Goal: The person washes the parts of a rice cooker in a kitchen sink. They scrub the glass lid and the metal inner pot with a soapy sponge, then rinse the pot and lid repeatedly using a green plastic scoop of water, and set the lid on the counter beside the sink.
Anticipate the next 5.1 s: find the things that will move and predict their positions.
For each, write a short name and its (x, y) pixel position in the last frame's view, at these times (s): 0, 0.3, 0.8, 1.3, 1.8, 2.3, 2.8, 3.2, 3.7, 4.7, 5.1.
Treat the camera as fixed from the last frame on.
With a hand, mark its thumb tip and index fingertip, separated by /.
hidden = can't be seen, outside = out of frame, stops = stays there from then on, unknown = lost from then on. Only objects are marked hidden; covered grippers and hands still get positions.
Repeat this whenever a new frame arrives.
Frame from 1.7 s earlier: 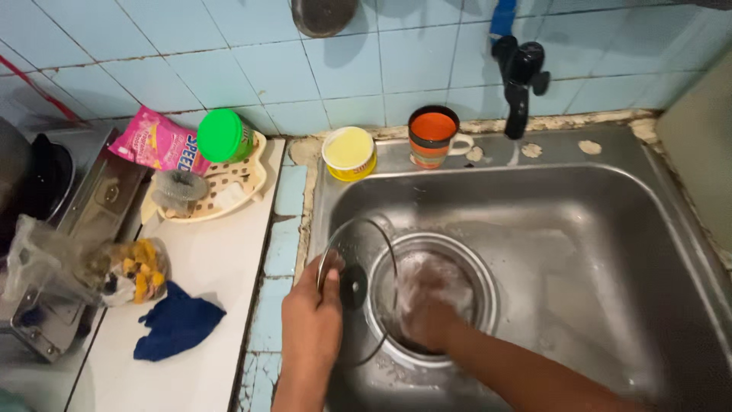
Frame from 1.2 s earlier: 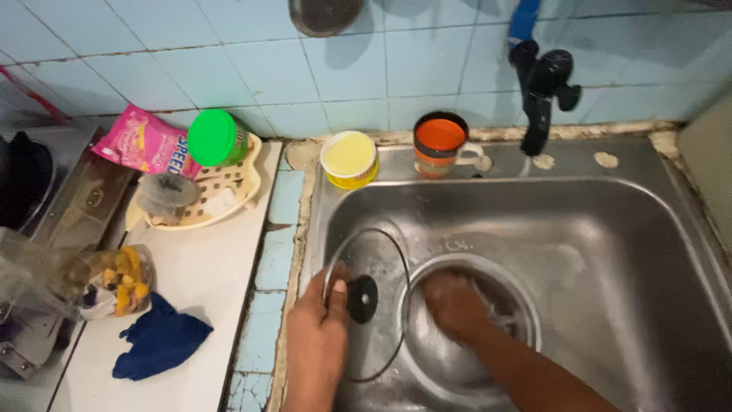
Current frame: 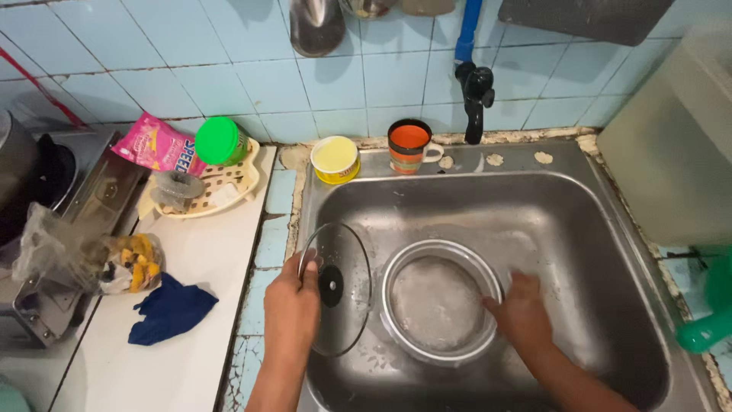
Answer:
glass lid with black knob: (335, 288) (339, 297) (414, 319) (483, 334) (515, 309) (507, 309) (469, 324) (423, 303) (428, 286) (438, 283) (432, 286)
metal rice cooker inner pot: (440, 302) (447, 299) (484, 187) (517, 208) (550, 165) (507, 222) (460, 262) (420, 298) (435, 312) stops
green plastic water scoop: (718, 309) (718, 309) (718, 309) (718, 309) (718, 309) (718, 309) (718, 309) (718, 309) (718, 309) (685, 319) (562, 292)
left hand: (309, 265)/(306, 253) (317, 264)/(315, 257) (399, 278)/(401, 266) (475, 293)/(473, 299) (517, 258)/(515, 247) (508, 312)/(514, 294) (454, 330)/(469, 320) (417, 288)/(423, 266) (431, 272)/(433, 255) (440, 265)/(451, 257) (447, 254)/(444, 249)
right hand: (482, 295)/(502, 277) (483, 327)/(483, 330) (476, 247)/(473, 242) (514, 268)/(510, 254) (528, 229)/(516, 234) (546, 255)/(542, 248) (488, 291)/(491, 279) (445, 327)/(441, 328) (541, 314)/(539, 308) (644, 355)/(640, 371) (528, 325)/(544, 345)

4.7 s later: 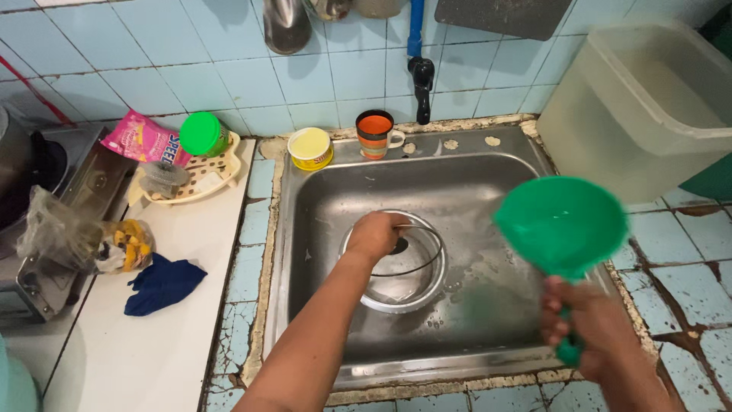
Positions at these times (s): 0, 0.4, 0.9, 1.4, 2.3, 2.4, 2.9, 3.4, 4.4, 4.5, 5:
green plastic water scoop: (562, 231) (465, 207) (451, 192) (455, 190) (450, 175) (452, 173) (441, 182) (437, 189) (434, 180) (432, 182) (440, 184)
left hand: (400, 230)/(410, 223) (408, 223)/(405, 220) (397, 224)/(402, 218) (372, 238)/(370, 230) (402, 211)/(399, 211) (401, 219)/(396, 217) (400, 229)/(401, 223) (374, 232)/(369, 229) (383, 233)/(383, 223) (374, 236)/(378, 229) (381, 226)/(386, 218)
right hand: (557, 281)/(554, 293) (464, 259)/(476, 274) (456, 247)/(468, 258) (457, 246)/(469, 256) (454, 237)/(465, 246) (456, 233)/(469, 245) (449, 240)/(459, 251) (445, 244)/(455, 251) (443, 240)/(450, 247) (441, 241)/(450, 249) (450, 246)/(461, 255)

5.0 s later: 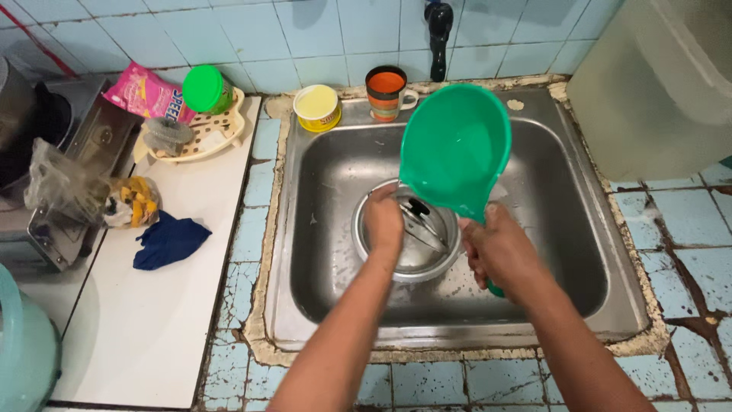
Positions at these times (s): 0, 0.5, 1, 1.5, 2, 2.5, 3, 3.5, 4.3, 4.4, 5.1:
glass lid with black knob: (419, 220) (409, 212) (402, 196) (411, 202) (412, 189) (394, 192) (384, 205) (388, 209) (396, 230) (393, 234) (390, 244)
green plastic water scoop: (455, 151) (455, 118) (484, 127) (478, 102) (490, 107) (501, 134) (486, 153) (483, 172) (713, 247) (720, 260) (717, 286)
left hand: (390, 194)/(396, 186) (411, 173)/(411, 173) (377, 152)/(389, 147) (432, 178)/(433, 167) (420, 171)/(420, 162) (359, 167)/(364, 163) (342, 197)/(348, 196) (347, 203)/(355, 203) (369, 215)/(369, 210) (374, 219)/(371, 209) (365, 252)/(376, 240)
right hand: (461, 219)/(473, 229) (469, 198)/(481, 204) (493, 205)/(508, 213) (490, 190)/(506, 194) (504, 194)/(522, 197) (521, 220)/(545, 215) (510, 240)/(527, 236) (505, 253)/(523, 246) (658, 263)/(654, 266) (698, 261)/(685, 262) (681, 315)/(661, 307)

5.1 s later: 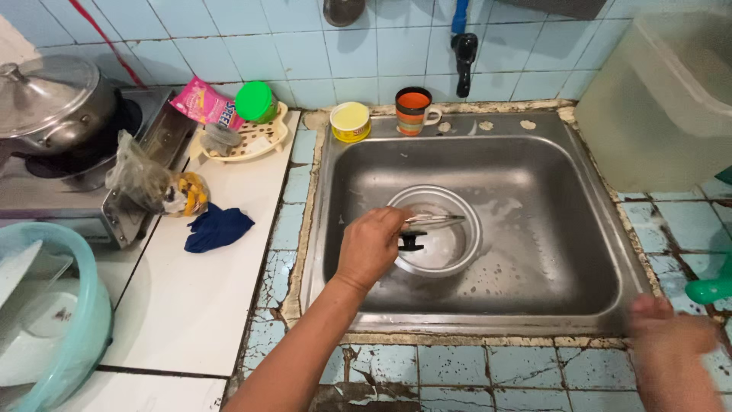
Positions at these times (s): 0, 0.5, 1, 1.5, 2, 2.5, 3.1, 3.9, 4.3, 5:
glass lid with black knob: (419, 225) (358, 243) (248, 275) (186, 300) (188, 293) (186, 293) (179, 286) stops
metal rice cooker inner pot: (432, 231) (432, 231) (432, 231) (432, 231) (432, 231) (431, 230) (423, 229) (447, 218) (437, 206) (439, 196)
left hand: (400, 227)/(410, 216) (341, 271)/(356, 259) (198, 308)/(199, 301) (131, 337)/(132, 329) (140, 324)/(135, 328) (147, 329)/(118, 352) (332, 281)/(303, 275) (413, 197)/(421, 169) (406, 188)/(407, 162) (403, 198)/(408, 161)
right hand: (685, 311)/(667, 305) (398, 236)/(390, 240) (286, 262)/(287, 253) (280, 245)/(279, 239) (382, 257)/(399, 234) (412, 273)/(411, 264) (391, 258)/(394, 252) (412, 230)/(410, 222) (417, 260)/(418, 259) (397, 234)/(393, 223)

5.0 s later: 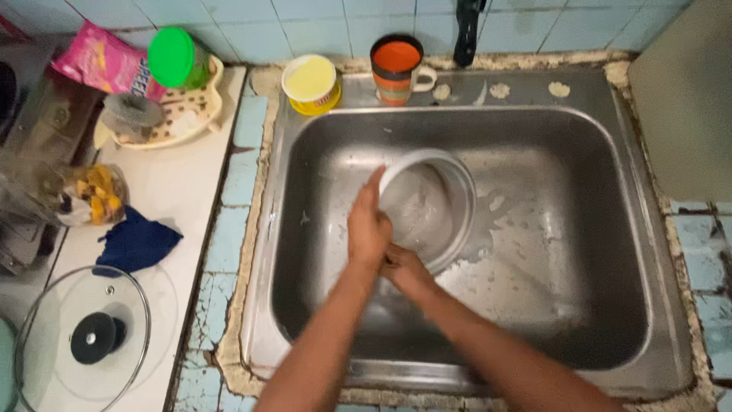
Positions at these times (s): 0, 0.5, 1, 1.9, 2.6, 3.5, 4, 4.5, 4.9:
metal rice cooker inner pot: (422, 214) (429, 231) (419, 226) (392, 230) (420, 216) (438, 251) (406, 232) (401, 202) (402, 206)
left hand: (374, 220)/(380, 171) (383, 223)/(400, 176) (379, 217)/(387, 170) (363, 246)/(368, 210) (389, 240)/(383, 239) (466, 274)/(483, 265) (394, 153)/(384, 160) (369, 166)/(366, 181) (372, 190)/(370, 210)
right hand: (369, 261)/(365, 242) (388, 246)/(395, 245) (383, 287)/(384, 277) (432, 220)/(437, 215) (449, 186)/(451, 177) (450, 234)/(446, 225) (455, 207)/(447, 207) (455, 140)/(449, 135) (417, 233)/(397, 232)

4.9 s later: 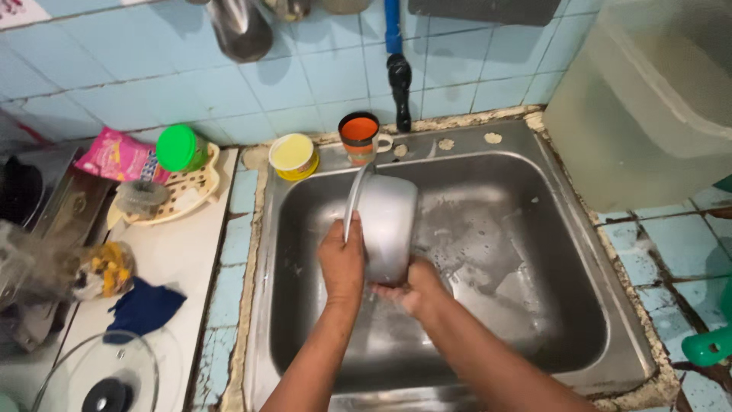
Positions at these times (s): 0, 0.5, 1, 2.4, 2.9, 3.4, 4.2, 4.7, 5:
glass lid with black knob: (96, 387) (96, 387) (96, 387) (96, 387) (96, 387) (166, 317) (362, 261) (377, 269) (393, 263)
metal rice cooker inner pot: (381, 227) (353, 261) (377, 277) (381, 327) stops
green plastic water scoop: (716, 341) (716, 341) (716, 341) (723, 27) hidden hidden (470, 234) (468, 240) (460, 235)
left hand: (355, 216)/(356, 234) (310, 238)/(325, 249) (379, 259)/(363, 264) (331, 305)/(329, 281) (154, 411)/(131, 374) (160, 365)/(154, 350) (355, 257)/(372, 239) (382, 261)/(384, 254) (392, 256)/(400, 245)
right hand: (400, 253)/(383, 254) (437, 293)/(435, 294) (498, 297)/(480, 277) outside unknown

